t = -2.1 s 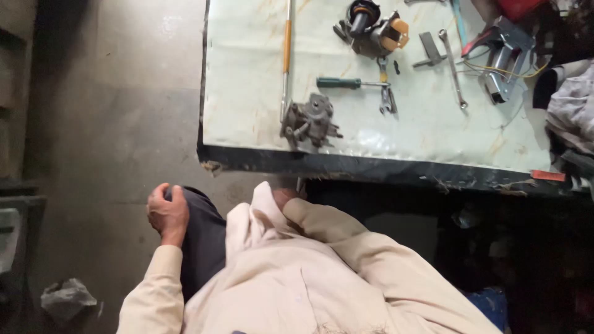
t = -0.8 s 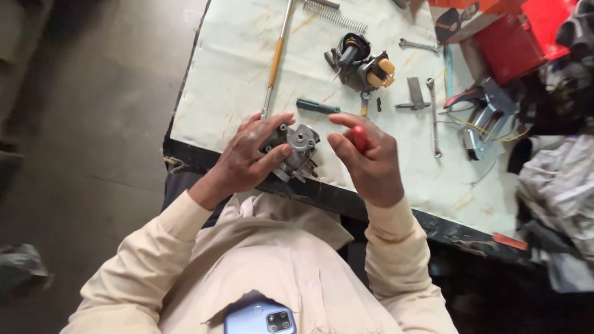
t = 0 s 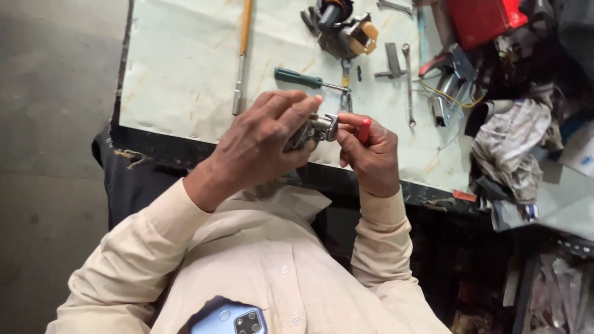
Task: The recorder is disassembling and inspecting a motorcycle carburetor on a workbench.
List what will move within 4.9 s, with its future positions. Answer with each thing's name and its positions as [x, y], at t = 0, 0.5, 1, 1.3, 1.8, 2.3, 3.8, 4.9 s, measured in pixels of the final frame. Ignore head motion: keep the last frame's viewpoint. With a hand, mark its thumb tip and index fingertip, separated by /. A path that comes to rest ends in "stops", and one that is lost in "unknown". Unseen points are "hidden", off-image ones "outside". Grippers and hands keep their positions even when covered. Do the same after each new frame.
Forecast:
grey metal carburetor body: [297, 135] [297, 128] [295, 129] [298, 130] [299, 127] [298, 128] [298, 121] [308, 125]
red-handled screwdriver: [365, 130] [358, 141] [347, 158] [350, 154] [364, 127] [385, 126] [345, 163] [337, 160]
left hand: [307, 145]/[318, 99] [307, 150]/[311, 95] [309, 147]/[309, 91] [315, 150]/[308, 91] [318, 145]/[305, 94] [317, 152]/[308, 94] [317, 140]/[302, 93] [316, 138]/[308, 115]
right hand: [338, 132]/[335, 116] [333, 142]/[332, 127] [324, 151]/[333, 121] [325, 151]/[334, 121] [353, 134]/[354, 121] [408, 118]/[398, 114] [348, 176]/[354, 163] [337, 167]/[348, 159]

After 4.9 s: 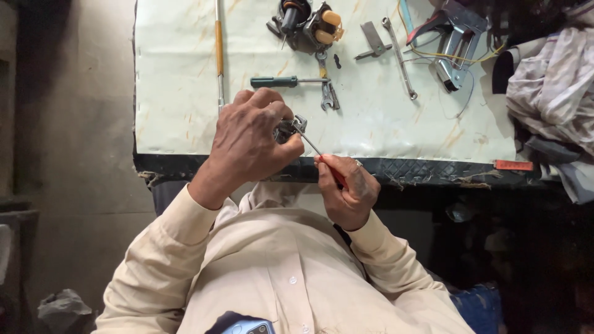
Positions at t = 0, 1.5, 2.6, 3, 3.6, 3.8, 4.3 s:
red-handled screwdriver: [318, 157] [318, 157] [321, 128] [327, 124] [353, 106] [346, 106] [340, 107]
metal throttle lever plate: [299, 123] [296, 120] [304, 117] [300, 116] [317, 108] [317, 110] [325, 116]
short coil spring: [288, 126] [285, 124] [286, 120] [286, 119] [305, 109] [305, 111] [311, 116]
left hand: [293, 140]/[285, 120] [291, 136]/[286, 119] [289, 129]/[285, 114] [289, 129]/[286, 115] [308, 118]/[301, 106] [308, 119]/[302, 104] [312, 126]/[311, 106]
right hand: [323, 164]/[327, 154] [328, 167]/[313, 155] [304, 134]/[306, 105] [304, 131]/[307, 113] [329, 119]/[328, 107] [328, 119]/[327, 108] [334, 122]/[326, 94]

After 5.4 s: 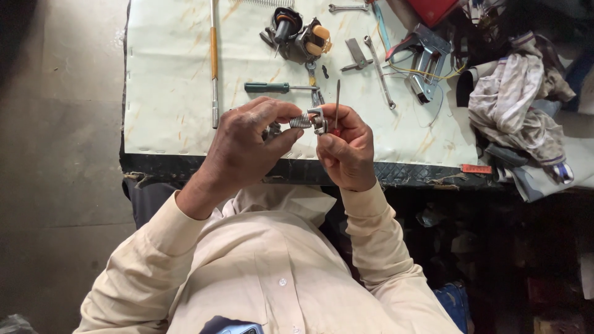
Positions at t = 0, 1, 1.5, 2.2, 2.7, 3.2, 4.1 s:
grey metal carburetor body: [271, 132] [275, 134] [266, 130] [254, 123] stops
red-handled screwdriver: [336, 116] [329, 133] [329, 133] [340, 130] [338, 133] [341, 130] [348, 122]
metal throttle lever plate: [317, 121] [310, 128] [315, 127] [332, 115] [333, 123] [321, 119] [323, 122]
short coil spring: [300, 122] [299, 123] [300, 116] [292, 103] [307, 113] [310, 115] [311, 122]
left hand: [300, 134]/[298, 113] [296, 136]/[299, 108] [297, 125]/[299, 108] [290, 112]/[290, 96] [305, 122]/[307, 103] [309, 123]/[313, 108] [311, 132]/[312, 114]
right hand: [326, 136]/[323, 110] [306, 147]/[314, 113] [316, 146]/[317, 107] [354, 115]/[326, 113] [357, 115]/[329, 127] [335, 121]/[322, 113] [340, 117]/[328, 116]

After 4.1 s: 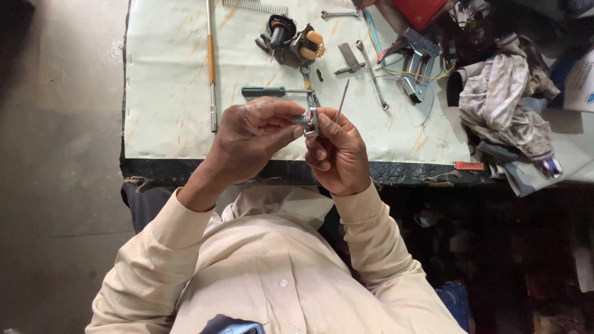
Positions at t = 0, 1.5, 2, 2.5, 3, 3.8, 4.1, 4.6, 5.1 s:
grey metal carburetor body: [241, 121] [241, 121] [241, 121] [241, 121] [241, 121] [241, 121] [241, 121] [234, 138] [225, 137]
red-handled screwdriver: [336, 121] [314, 113] [315, 115] [351, 108] [354, 120] stops
metal throttle lever plate: [312, 122] [310, 126] [303, 124] [290, 122] [304, 131] [306, 144] [309, 140] [311, 132] [296, 137]
short coil spring: [300, 121] [300, 125] [294, 120] [293, 122] [292, 123] [299, 146] [300, 141] [301, 131] [284, 139]
left hand: [300, 130]/[301, 113] [301, 133]/[302, 116] [291, 129]/[299, 113] [284, 123]/[292, 106] [298, 139]/[295, 110] [296, 158]/[296, 127] [286, 158]/[288, 126] [253, 159]/[221, 113] [260, 167]/[231, 119]
right hand: [328, 116]/[317, 116] [316, 123]/[305, 116] [313, 125]/[306, 105] [340, 114]/[342, 105] [317, 144]/[330, 109] [308, 159]/[309, 133] [314, 150]/[307, 130] [315, 142]/[311, 123] [298, 148]/[297, 125]

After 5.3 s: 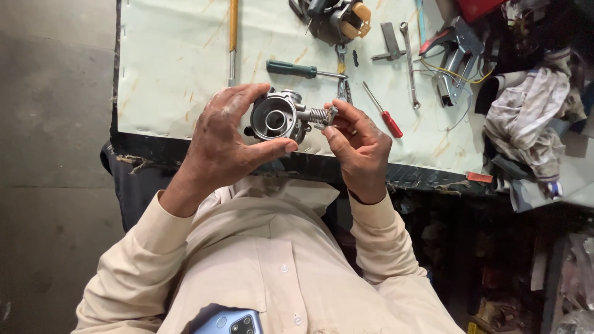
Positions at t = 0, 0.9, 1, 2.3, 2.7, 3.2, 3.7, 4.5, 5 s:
metal throttle lever plate: [329, 116] [327, 118] [328, 118] [324, 110] [325, 106] [325, 108] [326, 107] [323, 107] [320, 107]
left hand: [292, 149]/[264, 85] [297, 157]/[268, 92] [297, 157]/[268, 92] [300, 114]/[304, 110] [302, 114]/[307, 107] [295, 116]/[303, 114] [299, 114]/[311, 107] [297, 114]/[308, 108] [299, 113]/[305, 112]
right hand: [330, 130]/[335, 102] [327, 133]/[332, 103] [327, 133]/[332, 104] [327, 123]/[328, 94] [328, 118]/[327, 96] [326, 122]/[329, 96] [327, 121]/[330, 94] [326, 123]/[328, 93] [320, 124]/[323, 90]

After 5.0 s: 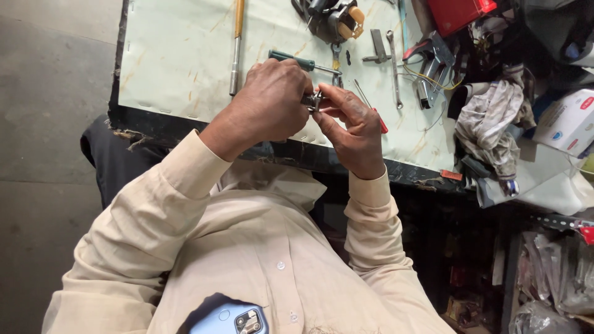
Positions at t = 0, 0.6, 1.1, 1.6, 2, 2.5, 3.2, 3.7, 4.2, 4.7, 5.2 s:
grey metal carburetor body: hidden hidden [286, 107] [275, 105] [279, 124] [280, 128] [280, 120] stops
metal throttle lever plate: [316, 100] [315, 100] [314, 102] [313, 98] [314, 97] [316, 105] [314, 113] [317, 113] [314, 118] stops
short coil spring: [308, 100] [306, 101] [304, 103] [301, 99] hidden hidden [305, 112] [306, 110] [302, 115] [303, 119] [304, 120]
left hand: [297, 105]/[301, 105] [300, 108]/[297, 103] [299, 137]/[294, 74] [292, 129]/[283, 85] [280, 115]/[291, 94] [292, 130]/[291, 106] [296, 151]/[283, 97] [296, 151]/[288, 101] [295, 146]/[285, 111] [293, 143]/[286, 116] [291, 139]/[286, 116]
right hand: [316, 116]/[321, 85] [312, 115]/[318, 85] [310, 118]/[317, 85] [319, 105]/[317, 82] [320, 116]/[323, 73] [308, 126]/[312, 96] [305, 126]/[314, 107] [305, 124]/[317, 100] [298, 132]/[314, 104] [318, 126]/[309, 109] [305, 130]/[309, 114]

